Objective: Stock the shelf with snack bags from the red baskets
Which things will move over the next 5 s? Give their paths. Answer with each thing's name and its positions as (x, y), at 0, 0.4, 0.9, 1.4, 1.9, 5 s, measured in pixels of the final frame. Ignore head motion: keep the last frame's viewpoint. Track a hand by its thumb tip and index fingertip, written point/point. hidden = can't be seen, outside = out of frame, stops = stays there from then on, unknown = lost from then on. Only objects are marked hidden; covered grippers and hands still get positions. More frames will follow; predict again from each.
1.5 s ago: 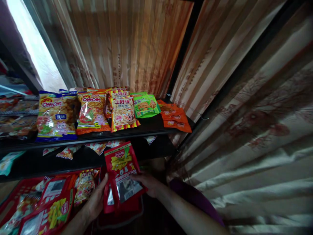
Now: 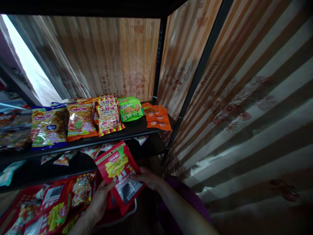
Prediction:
red snack bags with clear windows: (121, 176) (119, 177) (118, 175) (114, 182) (110, 189) (114, 175)
orange snack bag with yellow label: hidden hidden hidden (66, 222) (66, 222) (78, 178)
left hand: (118, 178)/(117, 172) (114, 182)/(114, 174) (108, 178)/(108, 174) (108, 183)/(107, 177) (104, 190)/(104, 185) (80, 181)/(74, 183)
right hand: (131, 179)/(126, 173) (128, 179)/(124, 178) (128, 172)/(126, 170) (122, 180)/(120, 179) (114, 190)/(113, 189) (115, 187)/(117, 184)

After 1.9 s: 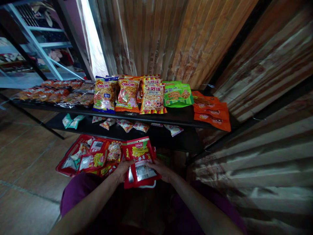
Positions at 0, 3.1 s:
red snack bags with clear windows: (140, 162) (141, 153)
orange snack bag with yellow label: (108, 168) (116, 143)
left hand: (137, 160)/(136, 156) (117, 145)/(113, 145)

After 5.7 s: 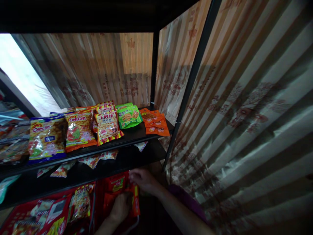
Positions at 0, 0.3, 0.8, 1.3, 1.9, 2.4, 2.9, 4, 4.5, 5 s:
orange snack stick bag: (151, 116) (151, 116) (149, 116) (149, 116) (149, 114) (149, 110) (148, 107) (146, 101) (147, 103) (145, 107)
orange snack bag with yellow label: (119, 202) (125, 191) stops
left hand: (130, 199)/(136, 201) (141, 150)/(146, 147) (143, 123)/(144, 119) (149, 124)/(149, 122) (154, 126)/(151, 126) (152, 125)/(151, 123) (143, 113)/(143, 110) (162, 127)/(159, 123) (168, 138)/(162, 123) unknown
right hand: (130, 177)/(128, 177) (156, 130)/(152, 127) (155, 117)/(157, 116) (151, 120)/(155, 114) (150, 119)/(155, 113) (151, 110)/(153, 110) unknown

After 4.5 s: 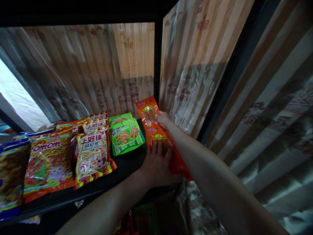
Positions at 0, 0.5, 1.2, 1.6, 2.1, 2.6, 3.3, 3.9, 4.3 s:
orange snack stick bag: (149, 113) (146, 119) (146, 120) (146, 119) (148, 120) stops
stack of orange snack stick bags: (165, 148) (163, 147) (160, 147) (163, 149) (168, 160) (189, 192) (195, 195) (188, 191) (190, 190)
right hand: (155, 115)/(153, 115) (151, 119)/(151, 119) (154, 119)/(155, 119) (154, 123)/(155, 120) (163, 139)/(160, 131) unknown

